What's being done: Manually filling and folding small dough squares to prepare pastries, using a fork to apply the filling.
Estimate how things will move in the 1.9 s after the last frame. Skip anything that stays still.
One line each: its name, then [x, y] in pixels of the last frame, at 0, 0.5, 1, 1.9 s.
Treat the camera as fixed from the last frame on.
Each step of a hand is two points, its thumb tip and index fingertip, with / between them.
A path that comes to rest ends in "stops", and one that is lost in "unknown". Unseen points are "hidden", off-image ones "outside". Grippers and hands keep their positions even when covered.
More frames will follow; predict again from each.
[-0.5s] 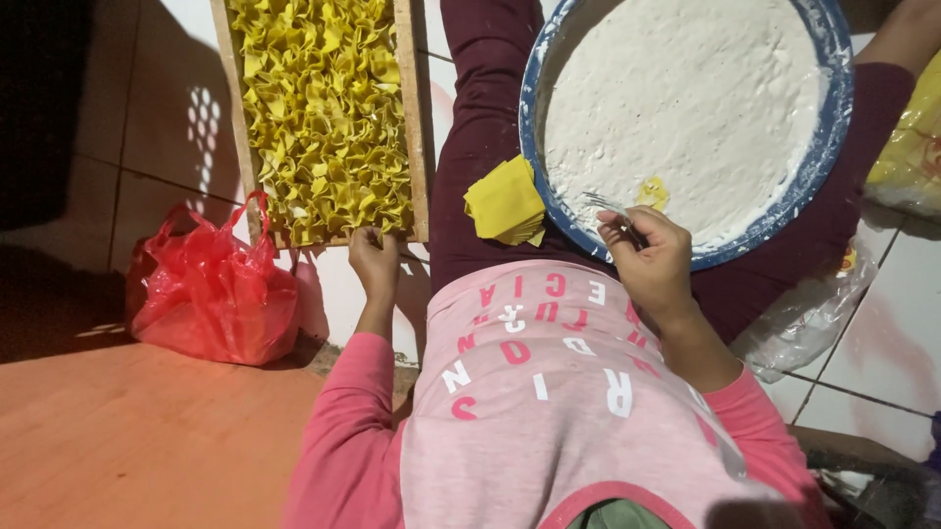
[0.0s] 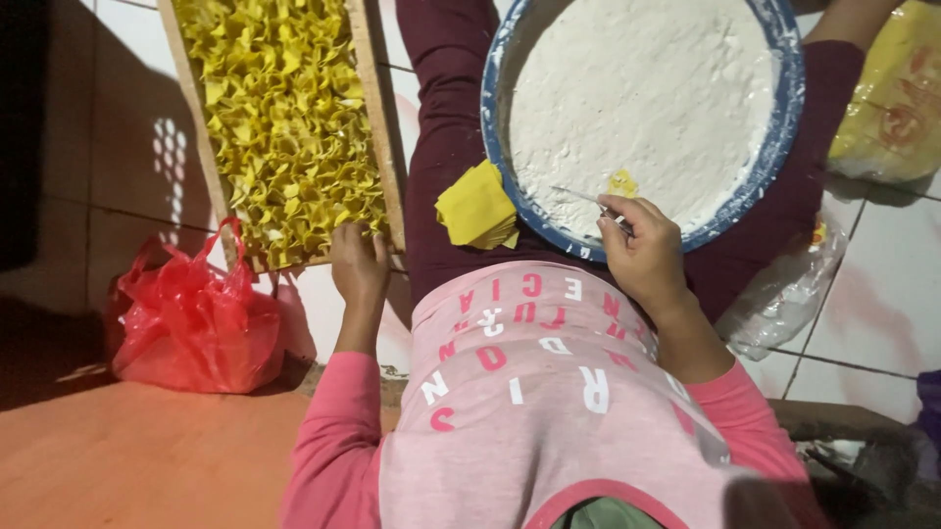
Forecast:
metal fork: [595, 204] [602, 209] [590, 225] [582, 217]
left hand: [380, 238]/[367, 231] [478, 239]/[478, 233] [470, 215]/[471, 216] [456, 197]/[461, 203]
right hand: [601, 220]/[598, 202] [619, 220]/[607, 212] [614, 235]/[603, 234] [602, 229]/[596, 226]

